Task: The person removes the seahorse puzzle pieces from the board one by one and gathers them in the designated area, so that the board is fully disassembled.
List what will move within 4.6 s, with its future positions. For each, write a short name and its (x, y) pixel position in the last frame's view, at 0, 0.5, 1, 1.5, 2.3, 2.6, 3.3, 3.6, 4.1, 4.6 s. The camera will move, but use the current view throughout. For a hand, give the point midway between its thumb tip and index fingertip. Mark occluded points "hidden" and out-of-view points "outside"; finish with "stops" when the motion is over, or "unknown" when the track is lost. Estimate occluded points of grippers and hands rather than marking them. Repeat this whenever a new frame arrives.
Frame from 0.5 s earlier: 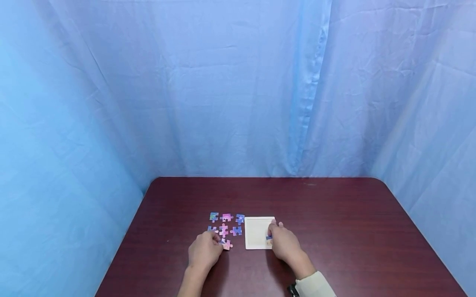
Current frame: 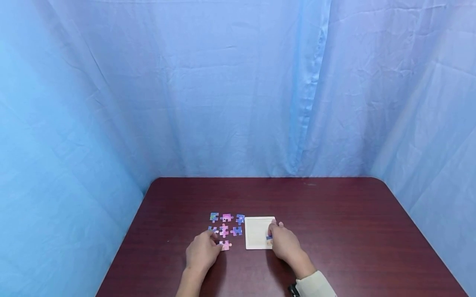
blue and yellow jigsaw puzzle piece: (269, 240) (269, 240) (272, 240) (271, 239) (255, 240) (243, 242) stops
left hand: (224, 241) (255, 244) (271, 238) (271, 238) (256, 236) (244, 239) (240, 240) (241, 240) (247, 245) (248, 251)

